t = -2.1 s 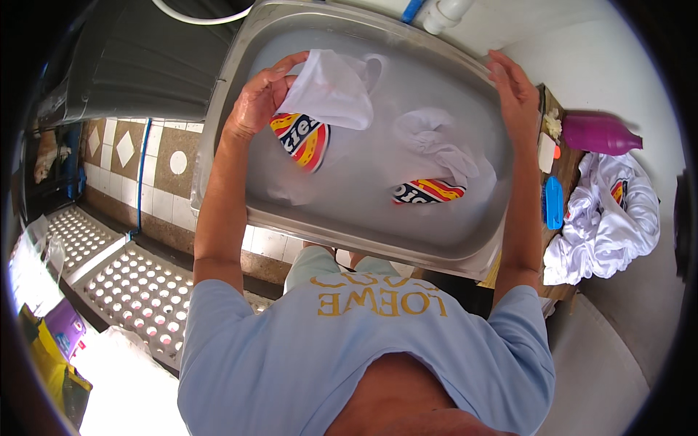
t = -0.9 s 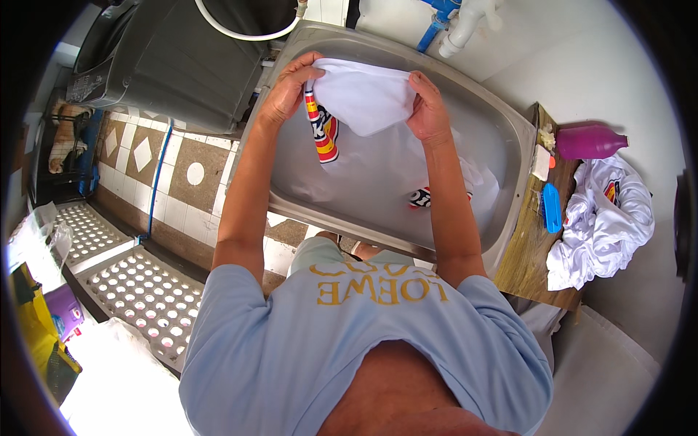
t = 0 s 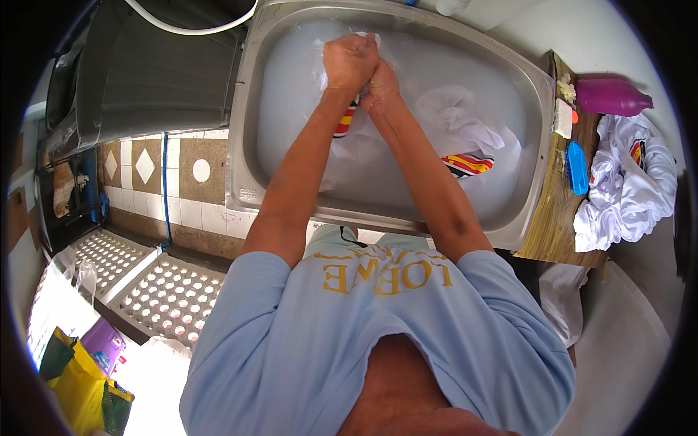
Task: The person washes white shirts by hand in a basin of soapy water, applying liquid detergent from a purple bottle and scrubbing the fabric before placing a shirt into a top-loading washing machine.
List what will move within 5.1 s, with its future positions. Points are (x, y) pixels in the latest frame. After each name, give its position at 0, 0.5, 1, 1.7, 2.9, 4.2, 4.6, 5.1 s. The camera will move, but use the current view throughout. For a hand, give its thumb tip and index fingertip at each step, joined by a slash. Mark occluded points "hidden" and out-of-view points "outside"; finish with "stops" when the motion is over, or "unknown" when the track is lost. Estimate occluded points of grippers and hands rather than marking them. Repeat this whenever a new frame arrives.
white shirt with colorful logo: (345, 113) (341, 89) (351, 98) (344, 102) (355, 103) (353, 93) (359, 101) (348, 82)
left hand: (380, 47)/(369, 62) (394, 51)/(387, 59) (363, 57)/(347, 64) (382, 37)/(369, 51) (350, 59)/(340, 69) (353, 32)/(346, 45) (348, 56)/(336, 64) (436, 59)/(414, 69)
right hand: (373, 52)/(361, 53) (390, 52)/(369, 51) (379, 56)/(389, 73) (372, 47)/(359, 48) (385, 39)/(386, 43) (393, 35)/(385, 51) (383, 54)/(396, 60) (383, 39)/(368, 40)

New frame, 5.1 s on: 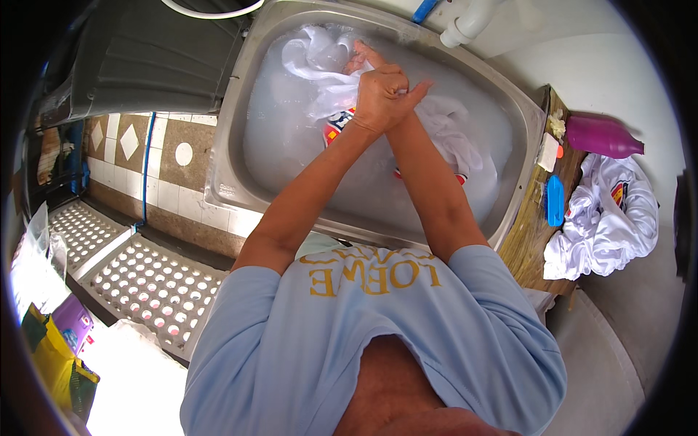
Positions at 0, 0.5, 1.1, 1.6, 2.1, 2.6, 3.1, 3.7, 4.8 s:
white shirt with colorful logo: (329, 93) (326, 116) (339, 102) (318, 88) (330, 95) (332, 91) (333, 91) (337, 94) (325, 87)
left hand: (419, 78)/(396, 86) (370, 53)/(361, 62) (343, 61)/(323, 65) (389, 57)/(372, 72) (325, 36)/(315, 52) (311, 70)/(316, 63) (310, 59)/(314, 55) (317, 44)/(325, 50) (316, 47)/(315, 49)
right hand: (370, 51)/(354, 51) (356, 49)/(346, 55) (395, 50)/(388, 64) (372, 44)/(353, 46) (373, 39)/(360, 53) (389, 69)/(387, 41) (387, 60)/(386, 45) (389, 44)/(379, 47) (322, 12)/(322, 13)

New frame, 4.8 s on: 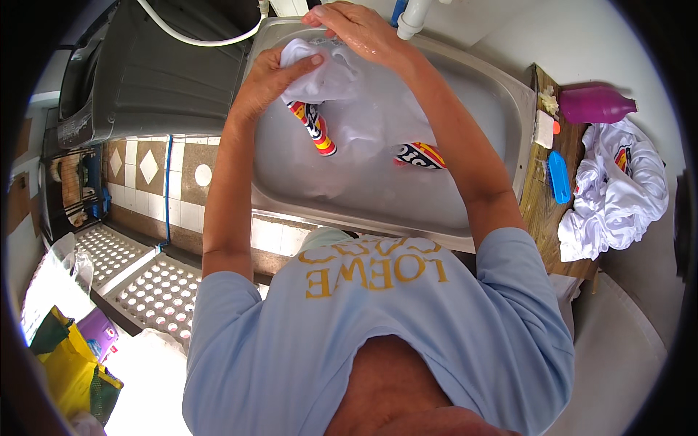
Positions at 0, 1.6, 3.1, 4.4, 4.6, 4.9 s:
white shirt with colorful logo: (325, 93) (307, 109) (347, 131) (352, 131) (353, 131) (341, 134)
left hand: (313, 58)/(313, 61) (219, 77)/(226, 48) (285, 59)/(285, 59) unknown
right hand: (314, 28)/(316, 29) (412, 90)/(418, 80) (511, 92)/(476, 88) unknown

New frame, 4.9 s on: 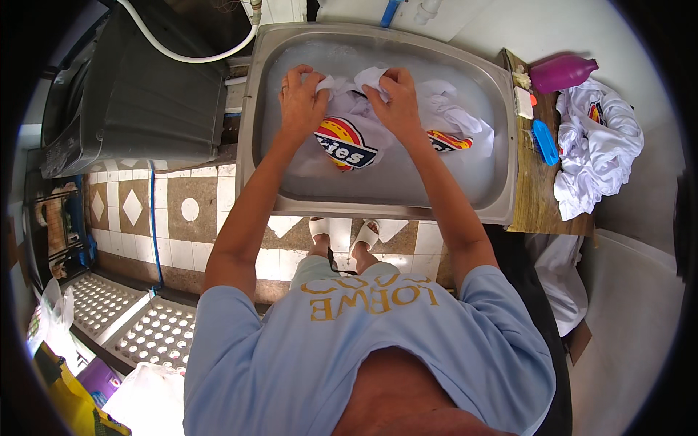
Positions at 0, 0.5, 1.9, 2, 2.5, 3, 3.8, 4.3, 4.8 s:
white shirt with colorful logo: (349, 129) (353, 125) (353, 132) (355, 141) (340, 129) (335, 117) (343, 108) (350, 96) (348, 85)
left hand: (325, 85)/(321, 69) (345, 81)/(342, 73) (359, 81)/(354, 71) (395, 85)/(387, 79) (386, 82)/(379, 82) (319, 118)/(312, 88) (341, 72)/(338, 74) (368, 88)/(350, 84) (382, 92)/(375, 81)
right hand: (369, 89)/(375, 81) (377, 73)/(369, 69) (377, 75)/(370, 69) (381, 73)/(369, 68) (359, 84)/(364, 79) (343, 138)/(368, 91) (360, 87)/(352, 92) (369, 90)/(357, 86) (362, 83)/(356, 76)

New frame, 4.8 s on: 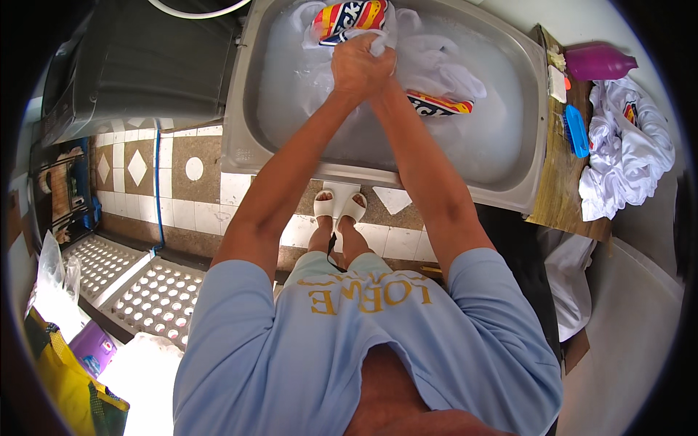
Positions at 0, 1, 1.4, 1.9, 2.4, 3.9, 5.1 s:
white shirt with colorful logo: (349, 38) (347, 33) (349, 32) (341, 41) (349, 38) (343, 80) (342, 89)
left hand: (387, 45)/(379, 33) (384, 49)/(377, 43) (383, 50)/(370, 53) (323, 69)/(313, 48) (364, 47)/(346, 32) (304, 22)/(291, 20) (319, 35)/(317, 23)
right hand: (366, 36)/(360, 30) (369, 42)/(356, 39) (364, 37)/(347, 36) (361, 37)/(362, 36) (357, 43)/(342, 40) (377, 11)/(393, 6) (335, 24)/(333, 22)

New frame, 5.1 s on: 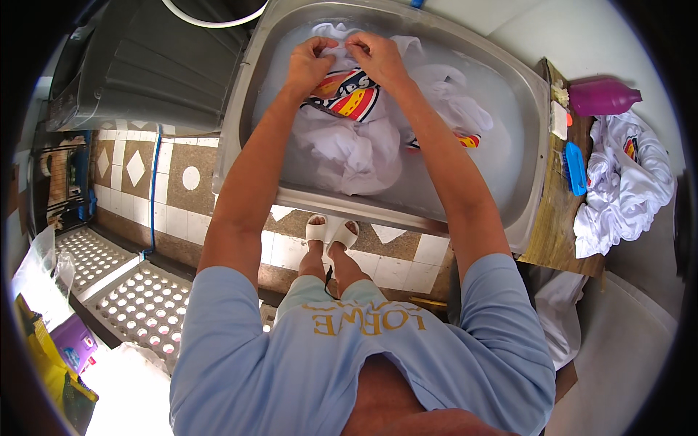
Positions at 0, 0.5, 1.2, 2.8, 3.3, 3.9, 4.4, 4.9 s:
white shirt with colorful logo: (349, 114) (345, 111) (345, 104) (376, 65) (373, 75) (370, 85) (359, 88) (392, 90)
left hand: (334, 57)/(333, 44) (334, 43)/(326, 35) (314, 40)/(303, 36) outside unknown
right hand: (351, 47)/(350, 45) (498, 126)/(497, 120) (510, 190)/(509, 180) outside unknown

